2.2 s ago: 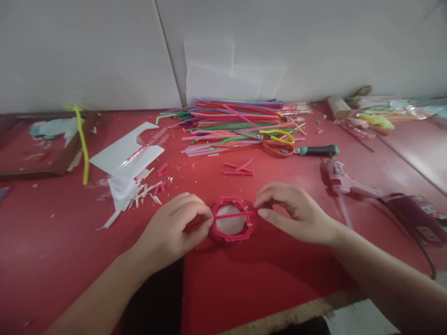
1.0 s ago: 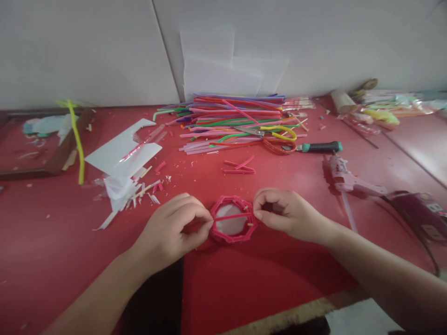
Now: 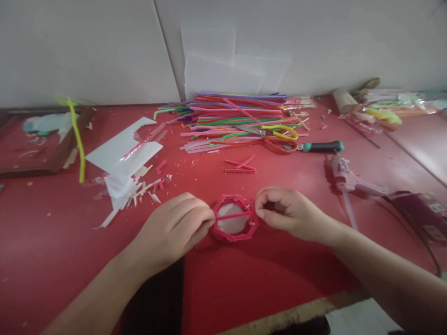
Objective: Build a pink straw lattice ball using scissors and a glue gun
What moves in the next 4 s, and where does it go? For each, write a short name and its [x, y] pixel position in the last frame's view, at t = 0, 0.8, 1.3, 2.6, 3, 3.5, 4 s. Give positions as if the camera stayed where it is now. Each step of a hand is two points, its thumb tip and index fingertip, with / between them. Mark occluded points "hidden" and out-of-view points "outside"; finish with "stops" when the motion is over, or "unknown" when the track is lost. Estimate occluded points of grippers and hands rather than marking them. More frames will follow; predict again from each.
left hand: [210, 220]/[211, 223] [207, 219]/[214, 223] [209, 219]/[213, 223] [208, 221]/[212, 225] [208, 221]/[212, 224] [200, 223]/[208, 223] [220, 233]/[201, 238]
right hand: [258, 214]/[260, 218] [258, 217]/[260, 218] [257, 220]/[261, 221] [256, 218]/[261, 220] [255, 217]/[261, 218] [259, 211]/[261, 217] [256, 212]/[244, 211]

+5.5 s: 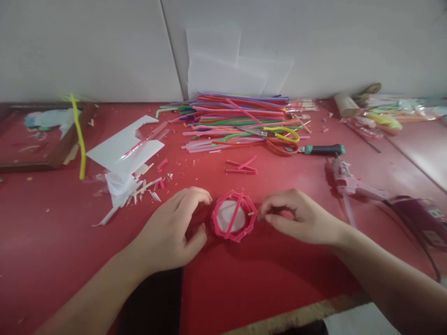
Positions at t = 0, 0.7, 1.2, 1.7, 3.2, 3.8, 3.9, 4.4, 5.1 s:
pink octagonal straw frame: [234, 216] [234, 216] [233, 219] [232, 220] [222, 211] [219, 229] stops
short pink straw piece: [235, 216] [235, 216] [234, 220] [233, 221] [259, 196] stops
pink hot glue gun: [347, 181] [347, 181] [347, 181] [347, 181] [333, 188] [300, 211] [299, 212] [299, 210] [295, 205]
left hand: [201, 222]/[210, 206] [226, 251]/[221, 200] [221, 235]/[218, 207] [222, 237]/[218, 205] [209, 229]/[215, 186] [208, 238]/[218, 198] [208, 239]/[219, 198] [211, 241]/[220, 198] [205, 243]/[220, 198]
right hand: [266, 218]/[262, 224] [246, 223]/[242, 190] [229, 245]/[239, 193] [228, 244]/[237, 192] [307, 189]/[302, 187] [290, 216]/[283, 213] [289, 217]/[284, 215] [292, 216]/[288, 216] [290, 210]/[288, 211]

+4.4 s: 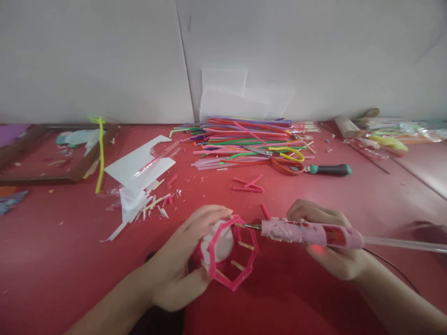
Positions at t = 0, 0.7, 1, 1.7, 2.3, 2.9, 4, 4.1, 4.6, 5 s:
pink octagonal straw frame: [228, 250] [230, 252] [224, 217] [215, 213] [215, 213] [214, 208] [240, 235] [241, 237] [250, 244] [250, 241]
pink hot glue gun: [311, 234] [307, 227] [323, 251] [313, 263] [311, 262] [313, 239] [346, 213] stops
left hand: [220, 263]/[230, 217] [213, 265]/[231, 217] [223, 237]/[211, 195] [217, 229]/[197, 196] [216, 227]/[198, 198] [219, 226]/[196, 197] [236, 256]/[225, 229] [238, 257]/[225, 232] [242, 280]/[228, 255] [231, 255]/[225, 248]
right hand: [304, 239]/[300, 239] [301, 232]/[299, 234] [307, 252]/[290, 233] [305, 248]/[294, 247] [307, 255]/[296, 248] [309, 232]/[298, 225] [284, 228]/[288, 226] [283, 228]/[286, 228] [286, 218]/[288, 227] unknown

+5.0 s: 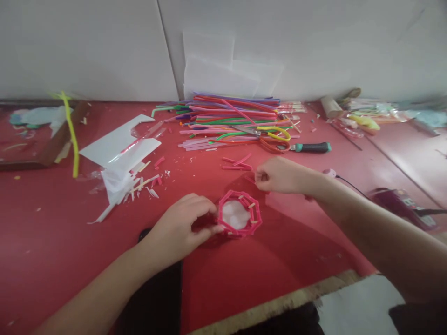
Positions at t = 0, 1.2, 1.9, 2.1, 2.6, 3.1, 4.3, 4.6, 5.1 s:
pink octagonal straw frame: [238, 213] [238, 214] [238, 214] [237, 213] [233, 214] [231, 221] stops
short pink straw piece: hidden [239, 210] [239, 210] [238, 209] [234, 211] [232, 220] stops
left hand: [221, 226]/[215, 221] [215, 215]/[215, 218] [216, 216]/[214, 219] [215, 214]/[212, 218] [204, 208]/[215, 207] [206, 204]/[214, 205] [206, 206]/[215, 206] [206, 205]/[215, 206] [193, 207]/[208, 194]

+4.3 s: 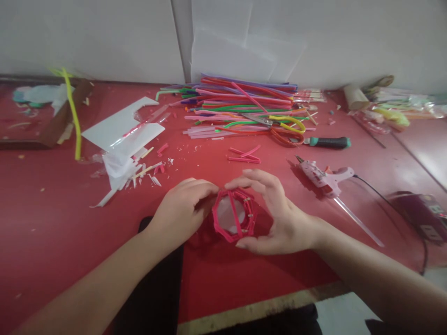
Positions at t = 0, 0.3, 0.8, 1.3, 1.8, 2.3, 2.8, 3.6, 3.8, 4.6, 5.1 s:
pink octagonal straw frame: [234, 215] [234, 215] [234, 214] [235, 215] [235, 215] [233, 214] [230, 200] stops
short pink straw piece: [235, 214] [236, 214] [235, 214] [237, 217] [236, 215] [235, 214] [231, 197] stops
left hand: [209, 198]/[219, 198] [209, 196]/[219, 198] [195, 197]/[212, 185] [208, 229]/[239, 221] [209, 221]/[230, 202] [206, 197]/[221, 184] [201, 182]/[205, 177] [214, 192]/[204, 186] [214, 194]/[202, 187] [215, 190]/[196, 190] [213, 194]/[205, 184]
right hand: [239, 249]/[245, 173] [239, 249]/[243, 174] [239, 251]/[245, 173] [240, 249]/[246, 176] [239, 246]/[245, 178] [250, 244]/[246, 174] [264, 188]/[260, 186] [245, 199]/[258, 209] [245, 199]/[258, 206] [253, 186]/[263, 205] [261, 169]/[267, 179]

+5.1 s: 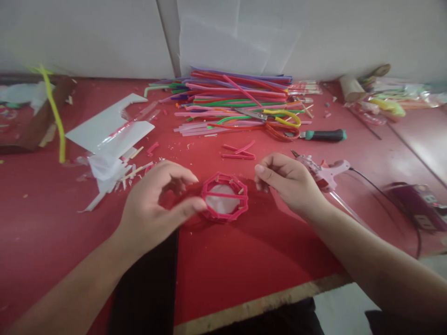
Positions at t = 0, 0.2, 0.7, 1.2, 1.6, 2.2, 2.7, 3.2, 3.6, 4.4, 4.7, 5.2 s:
pink octagonal straw frame: [224, 197] [225, 197] [222, 184] [223, 196] [227, 202] stops
short pink straw piece: [225, 195] [226, 195] [225, 182] [225, 196] [229, 202] [230, 204] [229, 204] [228, 203] stops
left hand: [205, 194]/[196, 184] [220, 218]/[216, 209] [201, 199]/[197, 164] [219, 217]/[202, 163] [222, 225]/[211, 171] [219, 225]/[211, 174] [221, 227]/[211, 175] [222, 226]/[210, 174] [222, 226]/[210, 174] [224, 229]/[204, 170] [221, 226]/[221, 203] [194, 202]/[197, 210]
right hand: [254, 166]/[261, 177] [251, 168]/[259, 176] [260, 160]/[269, 171] [256, 168]/[264, 176] [273, 158]/[280, 171] [271, 159]/[279, 181] [282, 175]/[290, 180] [285, 186]/[290, 182] [282, 183]/[290, 187] [277, 188]/[266, 186] [264, 244]/[232, 226] [256, 236]/[227, 216]

